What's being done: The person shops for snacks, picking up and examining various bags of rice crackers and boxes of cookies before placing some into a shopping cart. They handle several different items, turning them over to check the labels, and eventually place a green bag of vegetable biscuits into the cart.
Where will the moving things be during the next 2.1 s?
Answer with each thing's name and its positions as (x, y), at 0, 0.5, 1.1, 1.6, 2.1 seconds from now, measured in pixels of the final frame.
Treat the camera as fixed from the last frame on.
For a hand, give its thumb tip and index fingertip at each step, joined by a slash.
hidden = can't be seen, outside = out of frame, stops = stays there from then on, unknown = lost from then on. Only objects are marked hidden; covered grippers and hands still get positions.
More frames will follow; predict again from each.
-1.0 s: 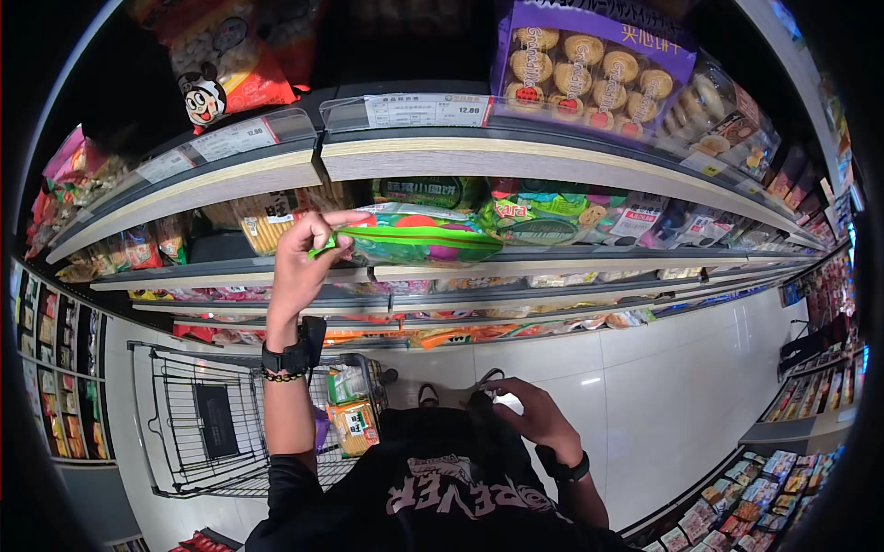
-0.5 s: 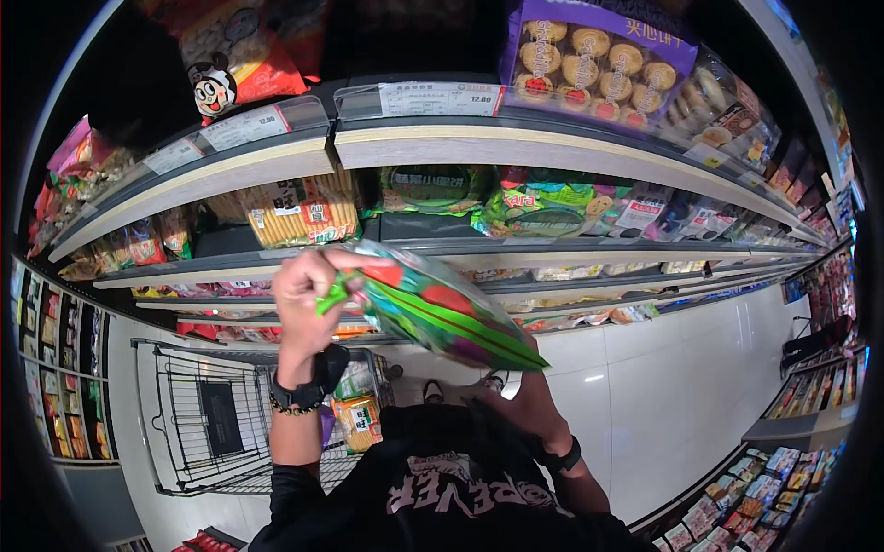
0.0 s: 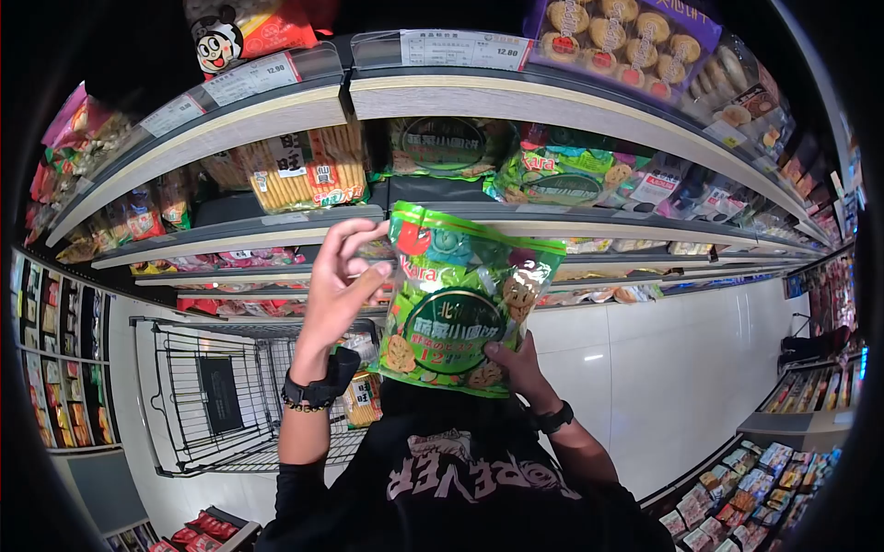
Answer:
left hand: (386, 268)/(372, 233) (434, 367)/(419, 297) (426, 378)/(417, 302) (425, 381)/(421, 309) (429, 368)/(410, 303)
right hand: (485, 343)/(485, 323) (494, 338)/(490, 320) (490, 347)/(489, 323) (488, 348)/(489, 321) (483, 350)/(506, 304)

